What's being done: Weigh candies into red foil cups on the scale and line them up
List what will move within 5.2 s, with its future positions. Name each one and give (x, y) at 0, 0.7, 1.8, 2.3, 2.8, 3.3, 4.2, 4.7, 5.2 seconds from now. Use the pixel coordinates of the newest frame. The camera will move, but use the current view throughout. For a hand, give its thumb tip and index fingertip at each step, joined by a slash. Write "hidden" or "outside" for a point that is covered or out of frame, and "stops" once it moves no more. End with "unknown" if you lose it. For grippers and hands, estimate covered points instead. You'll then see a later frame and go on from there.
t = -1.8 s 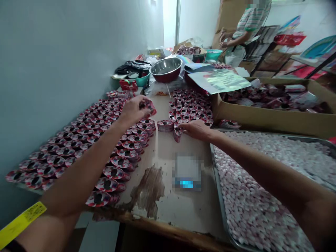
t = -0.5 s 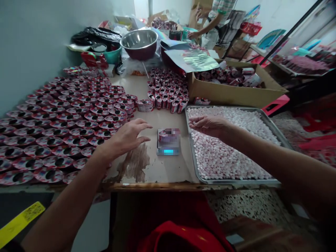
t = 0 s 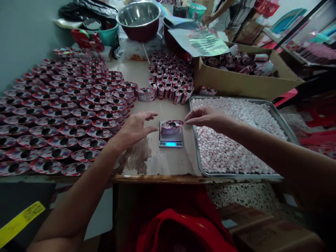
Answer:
red foil cup: (172, 127) (169, 127) (206, 111) (174, 127) stops
left hand: (158, 129)/(159, 115) (167, 133)/(167, 122) (208, 116)/(200, 108) (174, 132)/(168, 118) (151, 115)/(144, 104) (160, 125)/(156, 111) (163, 132)/(161, 117) (163, 125)/(161, 120) (167, 123)/(166, 123)
right hand: (184, 124)/(185, 123) (170, 124)/(175, 125) (220, 120)/(224, 116) (203, 116)/(207, 114) (194, 118)/(195, 110) (184, 114)/(185, 112) (173, 130)/(171, 126) (209, 111)/(209, 100) (200, 117)/(200, 111)

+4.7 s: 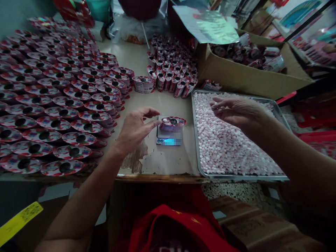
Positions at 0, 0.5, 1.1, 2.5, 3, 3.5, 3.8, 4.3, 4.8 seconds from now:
red foil cup: (173, 123) (174, 124) (172, 125) (176, 125) (121, 37) (129, 71) stops
red foil cup: (143, 84) (143, 84) (143, 84) (143, 84) (142, 83) (157, 108) (167, 124) (170, 124) (170, 124)
left hand: (162, 122)/(160, 115) (166, 119)/(165, 119) (155, 114)/(155, 111) (176, 131)/(178, 118) (125, 43)/(126, 32) (134, 68)/(137, 70) (134, 71)/(136, 61) (152, 123)/(155, 114) (161, 131)/(160, 112)
right hand: (214, 109)/(215, 96) (204, 114)/(204, 107) (176, 123)/(172, 124) (220, 101)/(221, 99) (148, 86)/(146, 83) (162, 104)/(163, 107) (177, 121)/(175, 124) (197, 116)/(200, 109) (191, 118)/(190, 113)

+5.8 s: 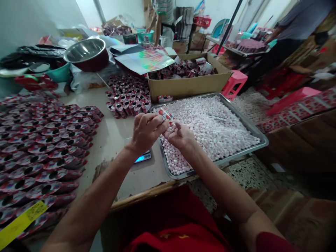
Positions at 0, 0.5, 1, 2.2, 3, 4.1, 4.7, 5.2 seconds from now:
red foil cup: (164, 115) (162, 119) (134, 130) (131, 143) (131, 143) (131, 143) (131, 143) (128, 144)
left hand: (163, 123)/(168, 122) (160, 127)/(164, 127) (141, 134)/(133, 127) (104, 142)/(97, 136) (130, 151)/(124, 139) (120, 154)/(114, 144) (121, 151)/(117, 142) (126, 150)/(123, 140)
right hand: (173, 122)/(170, 116) (169, 121)/(164, 117) (166, 125)/(166, 121) (147, 126)/(141, 124) (138, 124)/(132, 122) (129, 136)/(133, 133) (126, 141)/(132, 137) (130, 142)/(131, 140)

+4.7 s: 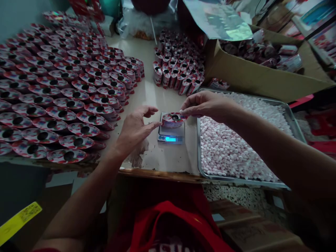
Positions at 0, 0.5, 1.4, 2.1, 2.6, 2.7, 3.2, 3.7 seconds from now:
red foil cup: (173, 120) (171, 118) (135, 53) (135, 57) stops
red foil cup: (158, 74) (158, 74) (156, 73) (161, 108) (172, 119) stops
left hand: (161, 123)/(158, 111) (164, 124)/(164, 112) (140, 59)/(142, 56) (132, 88)/(138, 78) (142, 123)/(144, 114) (143, 121)/(144, 111) (156, 123)/(158, 108) (162, 123)/(163, 108)
right hand: (178, 117)/(183, 114) (176, 118)/(176, 116) (147, 74)/(156, 71) (161, 108)/(166, 111) (207, 100)/(213, 95) (207, 110)/(207, 99) (186, 108)/(189, 106) (176, 112)/(180, 114)

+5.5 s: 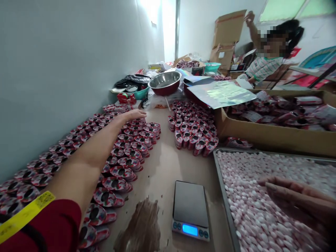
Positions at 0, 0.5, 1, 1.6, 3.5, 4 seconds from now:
red foil cup: (172, 123) (168, 116) (201, 208) (198, 216) (198, 216) (198, 204)
left hand: (151, 118)/(152, 117) (168, 122)/(168, 115) (206, 213)/(198, 197) (166, 193)/(166, 180) (180, 204)/(181, 183) (194, 210)/(197, 178)

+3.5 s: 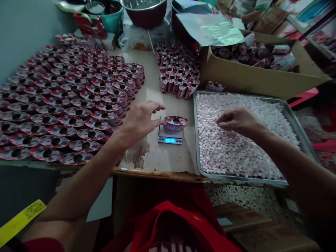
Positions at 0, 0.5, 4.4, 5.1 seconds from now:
red foil cup: (191, 90) (191, 90) (192, 83) (173, 120)
left hand: (163, 122)/(164, 108) (173, 129)/(177, 108) unknown
right hand: (219, 125)/(218, 125) (194, 111)/(194, 108) (195, 86)/(196, 89) (168, 108)/(175, 106)

